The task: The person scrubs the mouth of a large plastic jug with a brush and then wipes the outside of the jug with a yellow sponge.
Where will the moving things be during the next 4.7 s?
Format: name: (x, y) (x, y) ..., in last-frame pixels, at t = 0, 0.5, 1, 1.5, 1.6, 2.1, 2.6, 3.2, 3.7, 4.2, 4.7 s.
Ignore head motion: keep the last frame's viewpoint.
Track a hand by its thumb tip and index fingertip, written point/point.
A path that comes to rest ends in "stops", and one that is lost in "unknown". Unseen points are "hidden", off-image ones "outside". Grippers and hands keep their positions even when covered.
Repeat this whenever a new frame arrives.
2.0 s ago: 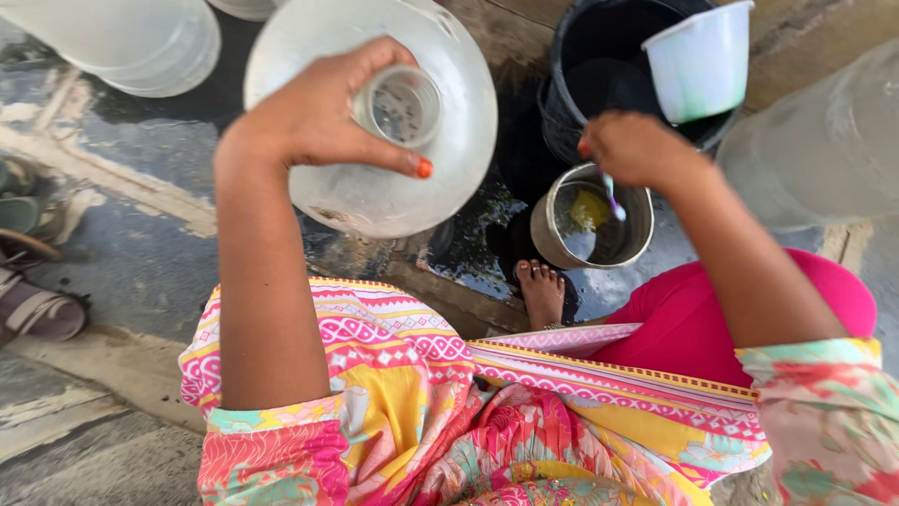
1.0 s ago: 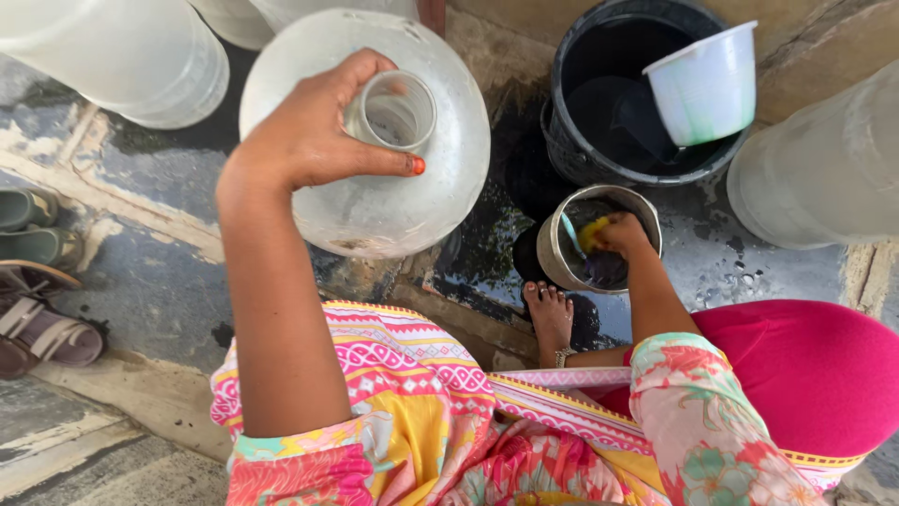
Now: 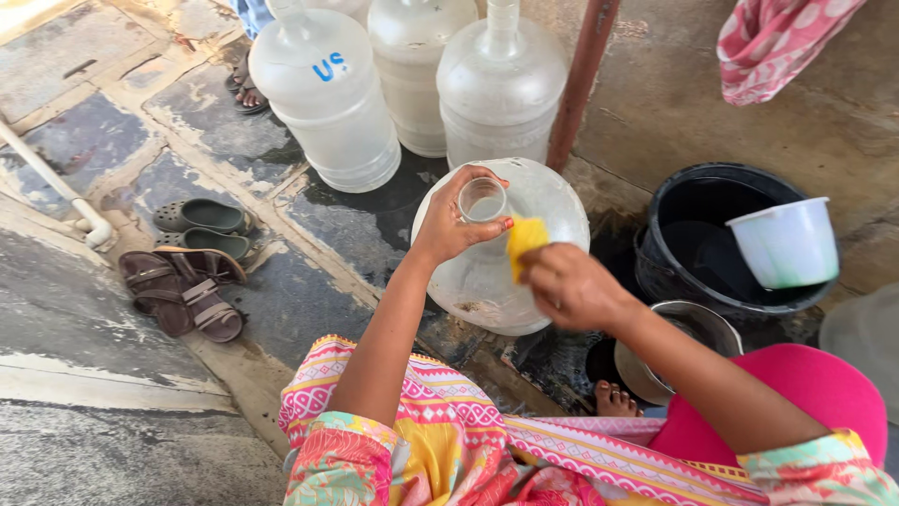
large clear plastic water jug: (500, 249) (488, 246) (489, 253) (480, 261) (480, 262) (481, 267) (464, 255) (473, 253) (460, 251) (472, 250) (471, 255)
yellow sponge: (527, 243) (523, 237) (536, 213) (505, 199) (493, 182) (511, 203) (484, 220) (527, 222) (473, 232) (461, 278) (499, 236)
left hand: (507, 226)/(496, 184) (486, 219)/(472, 179) (477, 219)/(460, 188) (485, 207)/(470, 195) (485, 208)/(472, 196) (473, 204)/(458, 197) (430, 194)/(414, 190) (428, 193)/(412, 187) (436, 188)/(418, 183) (456, 188)/(437, 183) (453, 190)/(435, 184)
right hand: (540, 287)/(529, 278) (548, 253)/(530, 230) (547, 234)/(543, 190) (524, 218)/(512, 182) (511, 195)/(501, 167) (532, 223)/(524, 187) (491, 243)/(490, 199) (564, 206)/(528, 193) (482, 265)/(471, 215) (477, 326)/(461, 257) (503, 264)/(505, 209)

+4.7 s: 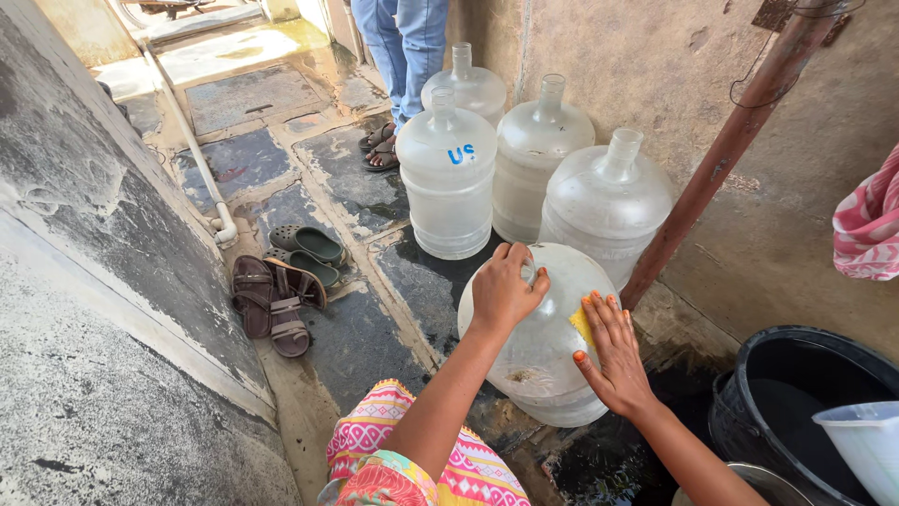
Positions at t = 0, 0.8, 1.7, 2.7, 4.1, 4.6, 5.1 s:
large clear plastic water jug: (545, 335) (533, 326) (511, 310) (539, 319) (542, 342) (544, 339) (541, 346)
yellow sponge: (583, 323) (588, 311) (603, 365) (629, 397) (634, 359) (613, 322) (568, 296)
left hand: (542, 271)/(527, 262) (512, 260)/(498, 253) (461, 254)/(449, 249) (476, 261)/(466, 254) (496, 263)/(484, 254) (503, 264)/(490, 256) (508, 270)/(495, 261)
right hand: (574, 352)/(587, 300) (583, 335)/(607, 294) (607, 363)/(610, 360) (671, 375)/(616, 365) (648, 351)/(634, 356) (635, 308)/(616, 312) (533, 324)/(545, 277)

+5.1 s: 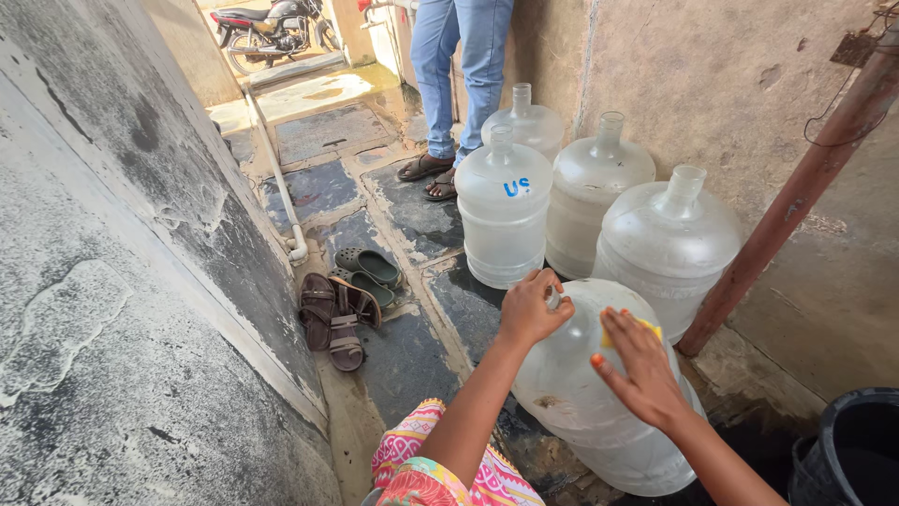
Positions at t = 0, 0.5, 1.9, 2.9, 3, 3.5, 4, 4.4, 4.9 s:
large clear plastic water jug: (601, 382) (601, 386) (606, 379) (607, 377) (608, 373) (605, 372) (592, 360) stops
yellow sponge: (632, 333) (619, 360) (636, 356) (636, 348) (599, 365) (612, 360) (656, 355) (645, 343) (639, 339)
left hand: (569, 302)/(556, 292) (582, 310)/(565, 298) (592, 307)/(575, 296) (601, 314)/(586, 303) (607, 313)/(589, 304) (597, 307)/(583, 300) (558, 290)/(546, 286) stops
right hand: (594, 358)/(608, 311) (583, 417)/(597, 349) (592, 421)/(608, 349) (597, 420)/(611, 347) (567, 452)/(575, 371) (589, 434)/(590, 366) (646, 393)/(665, 342) (640, 391)/(646, 335) (613, 392)/(641, 331)

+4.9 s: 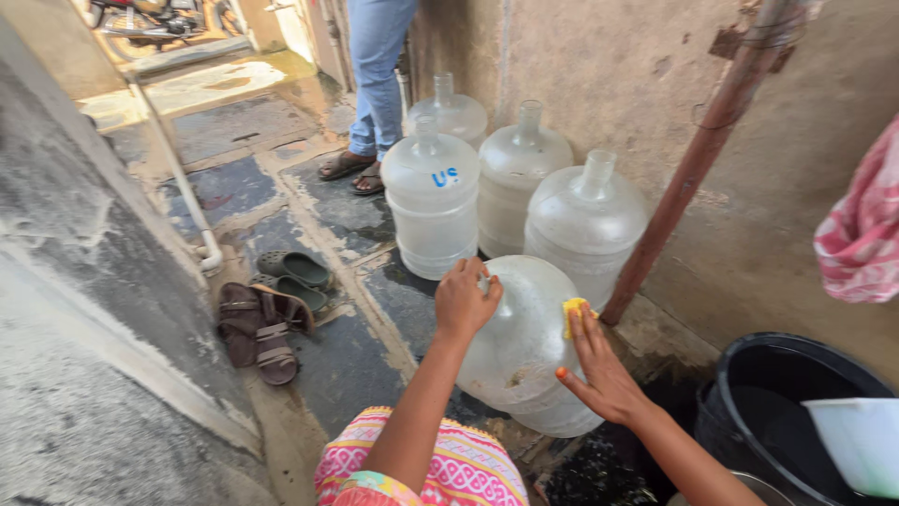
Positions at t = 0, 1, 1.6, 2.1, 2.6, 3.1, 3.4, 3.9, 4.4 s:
yellow sponge: (573, 315) (585, 315) (616, 360) (616, 360) (618, 367) (585, 312) (585, 325) (616, 426) (628, 359)
left hand: (492, 278)/(481, 273) (491, 279)/(481, 273) (484, 277)/(475, 274) (481, 276)/(474, 273) (482, 276)/(474, 273) (483, 280)/(477, 276) (463, 284)/(460, 278) (461, 272)/(456, 270) (473, 276)/(462, 275)
right hand: (554, 368)/(574, 307) (594, 338)/(591, 304) (624, 361)/(620, 353) (624, 363)/(620, 355) (629, 362)/(619, 364) (609, 332)/(590, 308) (589, 348)/(589, 324) (666, 420)/(613, 413) (624, 357)/(623, 347)

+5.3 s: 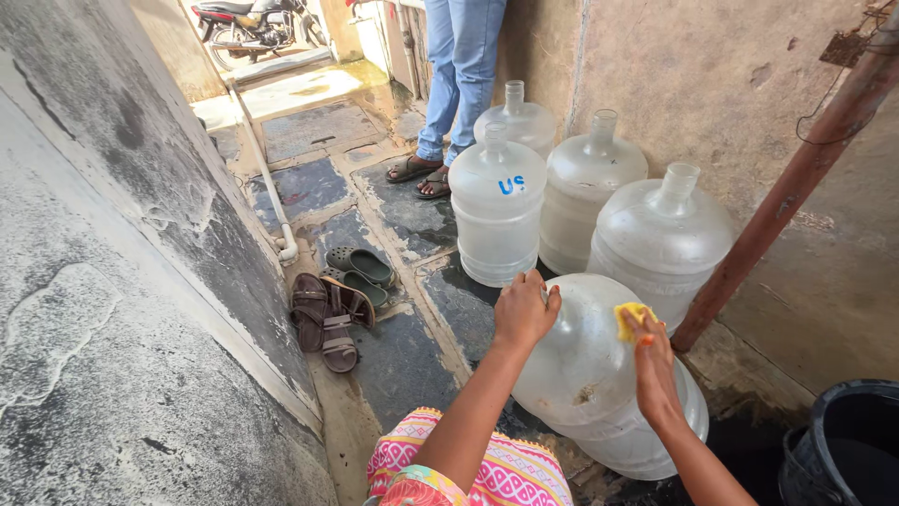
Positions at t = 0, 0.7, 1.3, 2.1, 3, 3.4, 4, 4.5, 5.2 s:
yellow sponge: (632, 319) (651, 325) (633, 324) (629, 327) (616, 356) (632, 345) (636, 337) (649, 330) (651, 322)
left hand: (556, 288)/(540, 287) (587, 313)/(557, 293) (601, 320)/(566, 302) (594, 313)/(564, 299) (601, 310)/(572, 294) (604, 309)/(574, 297) stops
right hand: (640, 339)/(627, 310) (616, 371)/(638, 317) (602, 380)/(615, 322) (595, 394)/(613, 328) (587, 427)/(597, 354) (601, 408)/(617, 340) (605, 402)/(621, 337) (615, 391)/(630, 328) (623, 378)/(636, 320)

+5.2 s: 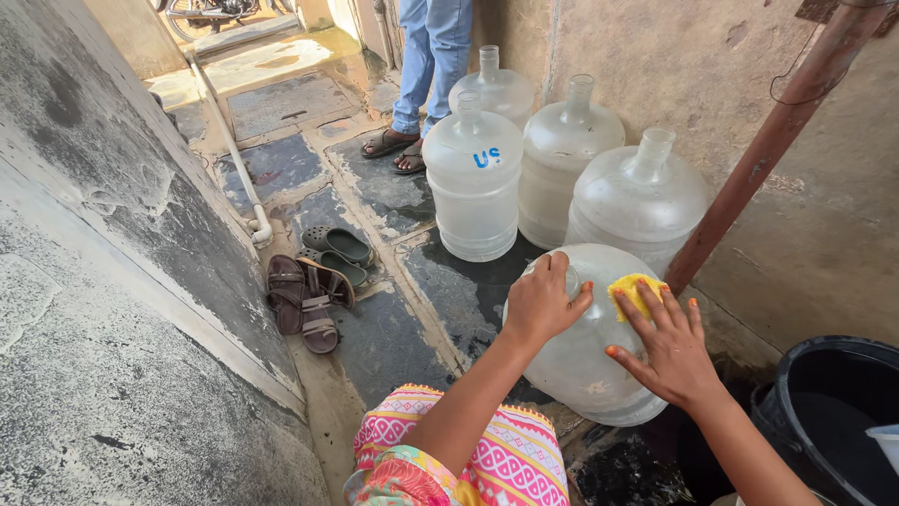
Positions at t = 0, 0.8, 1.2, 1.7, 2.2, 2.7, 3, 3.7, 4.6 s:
large clear plastic water jug: (590, 335) (586, 329) (596, 329) (595, 330) (593, 329) (592, 332) (596, 325) (581, 314) (568, 340)
yellow sponge: (634, 295) (633, 297) (649, 291) (600, 314) (634, 298) (633, 297) (649, 285) (613, 292) (641, 332)
left hand: (589, 286)/(562, 268) (583, 282)/(555, 267) (581, 280)/(555, 266) (581, 282)/(553, 267) (580, 280)/(553, 267) (580, 280)/(553, 268) (573, 279)/(544, 268) (540, 274)/(528, 263) (513, 277)/(503, 274)
right hand: (607, 352)/(619, 293) (606, 356)/(620, 296) (629, 338)/(651, 286) (568, 383)/(587, 314) (587, 359)/(620, 293) (589, 361)/(619, 295) (653, 306)/(652, 274) (580, 334)/(602, 293) (650, 336)/(650, 332)

